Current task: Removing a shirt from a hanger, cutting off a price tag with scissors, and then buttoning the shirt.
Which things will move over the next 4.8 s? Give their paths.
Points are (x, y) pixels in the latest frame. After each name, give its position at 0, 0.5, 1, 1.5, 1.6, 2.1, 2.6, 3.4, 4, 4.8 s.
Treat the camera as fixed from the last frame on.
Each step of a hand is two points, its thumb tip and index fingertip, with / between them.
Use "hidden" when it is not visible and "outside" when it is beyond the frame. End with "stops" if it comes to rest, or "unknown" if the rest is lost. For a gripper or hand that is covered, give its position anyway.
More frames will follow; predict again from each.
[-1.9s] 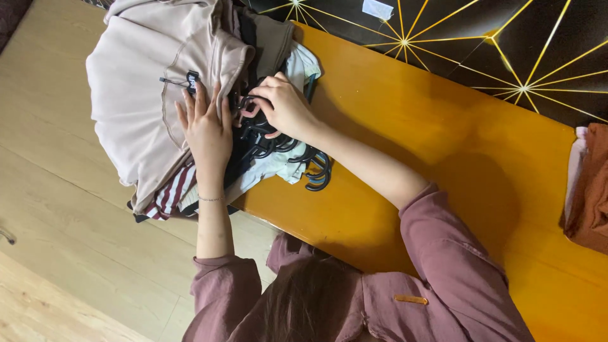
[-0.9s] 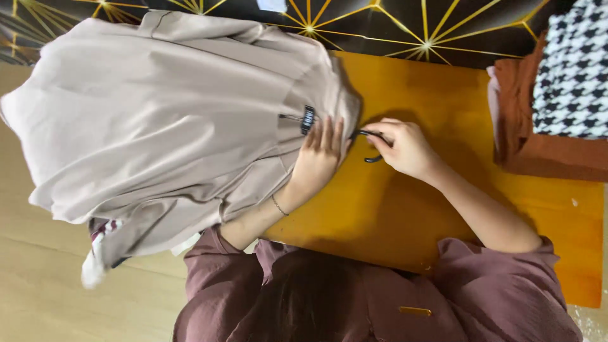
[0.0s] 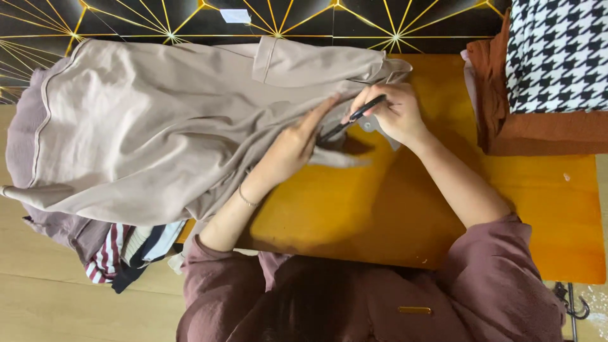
black plastic hanger: (350, 121) (363, 125) (369, 124) (380, 124) (381, 123) (378, 119) (340, 156) (366, 137) (342, 151) (372, 137)
left hand: (315, 130)/(331, 94) (286, 164)/(328, 146) (298, 191)/(318, 167) (289, 177)/(305, 171) (287, 175)/(303, 170) (279, 174)/(301, 165) (282, 167)/(290, 163) (262, 172)/(279, 163) (299, 187)/(307, 175) (231, 171)/(235, 164)
right hand: (360, 106)/(366, 113) (389, 89)/(394, 102) (396, 81)/(405, 99) (425, 101)/(420, 107) (425, 100)/(421, 106) (420, 91)/(419, 102) (359, 161)/(330, 151) (383, 140)/(360, 134) (363, 162)/(329, 146) (382, 142)/(361, 132)

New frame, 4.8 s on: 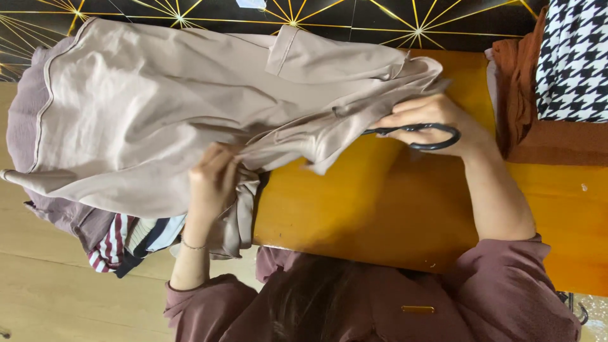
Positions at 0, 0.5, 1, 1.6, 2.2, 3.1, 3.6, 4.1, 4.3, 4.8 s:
beige button-up shirt: (209, 112) (209, 113) (198, 111) (201, 115) (202, 119) (196, 115) stops
black plastic hanger: (385, 130) (370, 131) (366, 125) (360, 114) (328, 64) (324, 68) stops
left hand: (240, 160)/(243, 153) (224, 135)/(221, 118) (269, 137)/(243, 106) (258, 119)/(248, 102) (279, 112)/(264, 88) (320, 125)/(322, 115) (324, 119)/(318, 118) (318, 119)/(317, 119) (317, 122)/(319, 117) (268, 114)/(258, 106)
right hand: (395, 136)/(375, 125) (386, 137)/(361, 125) (366, 136)/(349, 126) (353, 126)/(344, 112) (325, 117)/(324, 104) (339, 114)/(334, 113) (337, 112)/(335, 110) (330, 117)/(329, 116) (325, 125)/(323, 121) (335, 115)/(331, 109)

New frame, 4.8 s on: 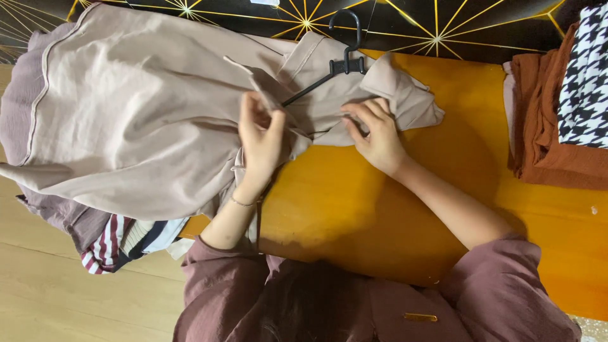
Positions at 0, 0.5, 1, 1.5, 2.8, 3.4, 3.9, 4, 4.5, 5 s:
beige button-up shirt: (207, 106) (211, 107) (211, 112) (212, 112) (218, 115) (235, 109) (224, 114) stops
black plastic hanger: (346, 69) (346, 69) (354, 84) (381, 78) (509, 42) (511, 238) (563, 275) (579, 280) (602, 259) (562, 260)
left hand: (281, 111)/(272, 102) (256, 118)/(253, 114) (277, 121)/(256, 109) (259, 123)/(269, 111) (442, 164)/(468, 111) (431, 173)/(463, 147) (455, 286)/(501, 241) (454, 291)/(499, 252) (478, 271)/(501, 228) (319, 156)/(275, 106)
right hand: (348, 117)/(345, 111) (338, 116)/(334, 104) (338, 78)/(344, 72) (375, 64)/(375, 58) (512, 44)/(527, 16) (469, 213)/(437, 195) (509, 269)/(489, 246) (513, 273)/(486, 246) (533, 237)/(521, 216) (392, 152)/(398, 101)

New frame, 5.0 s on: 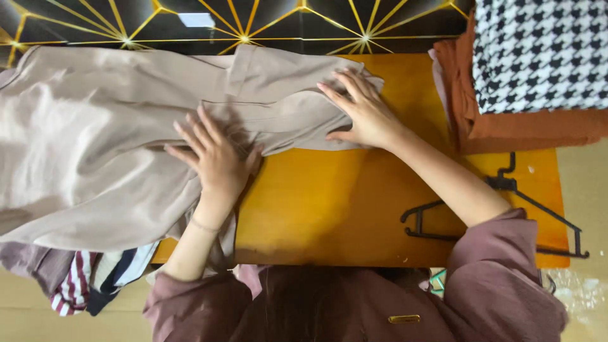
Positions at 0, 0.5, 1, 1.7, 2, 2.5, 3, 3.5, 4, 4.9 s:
beige button-up shirt: (161, 128) (193, 133) (193, 132) (169, 123) (163, 123) (216, 92) (322, 96) (273, 113) (280, 103) (272, 92)
left hand: (262, 151)/(204, 110) (261, 142)/(238, 124) (284, 155)/(279, 126) (172, 196)/(166, 174) (96, 165)/(96, 151) (143, 42)/(150, 43) (242, 45)/(228, 19) (353, 142)/(364, 53) (242, 54)/(246, 6) (300, 29)/outside
right hand: (329, 135)/(319, 85) (355, 130)/(352, 102) (326, 136)/(317, 98) (251, 99)/(252, 89) (256, 103)/(255, 90) (303, 84)/(296, 76) (467, 47)/(444, 47) (394, 136)/(379, 101) (362, 94)/(365, 51) (389, 42)/outside

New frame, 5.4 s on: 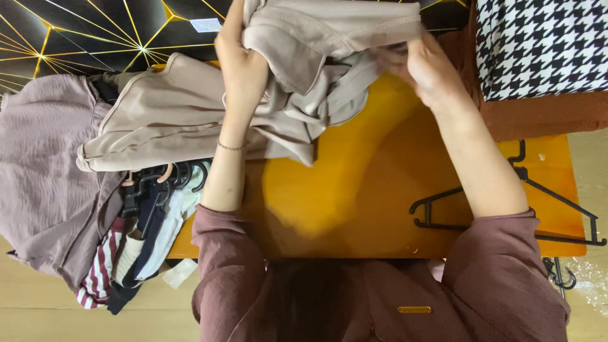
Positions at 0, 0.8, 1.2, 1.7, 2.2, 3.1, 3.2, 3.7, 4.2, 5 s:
beige button-up shirt: (275, 90) (331, 103) (325, 124) (318, 107) (325, 155) (320, 156) (319, 156) (317, 174) (312, 138) (322, 128)
left hand: (267, 26)/outside (199, 49)/(224, 36) (255, 66)/(212, 17) (273, 153)/(299, 116) (239, 228)/(287, 184) (309, 70)/(298, 51) (326, 82)/(316, 56) (376, 173)/(385, 144) (224, 35)/(206, 22) (232, 37)/(213, 17)
right hand: (412, 24)/(382, 26) (505, 43)/outside (379, 89)/(390, 52) (406, 85)/(409, 70) (421, 66)/(421, 82) (337, 115)/(324, 96) (330, 101)/(321, 82) (345, 24)/(327, 25) (366, 62)/(332, 56) (473, 5)/outside

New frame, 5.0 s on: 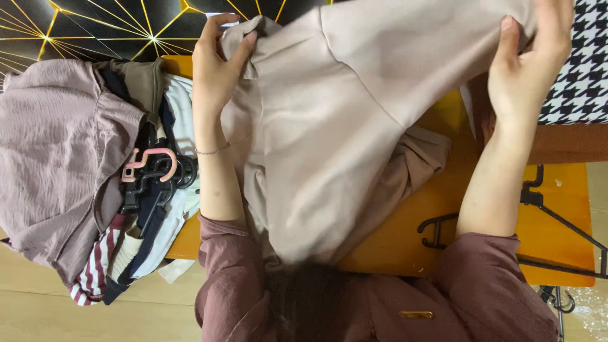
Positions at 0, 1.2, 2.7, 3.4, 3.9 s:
beige button-up shirt: (337, 133) (328, 142) (352, 124) (345, 139) (338, 130)
left hand: (254, 36)/(235, 14) (245, 105)/(237, 76) (279, 30)/(278, 44) (279, 66)/(292, 56) (248, 23)/(242, 19)
right hand: (498, 21)/outside (391, 104)/(360, 105) (459, 62)/(445, 33) (338, 118)/(343, 79) (362, 87)/(368, 83)

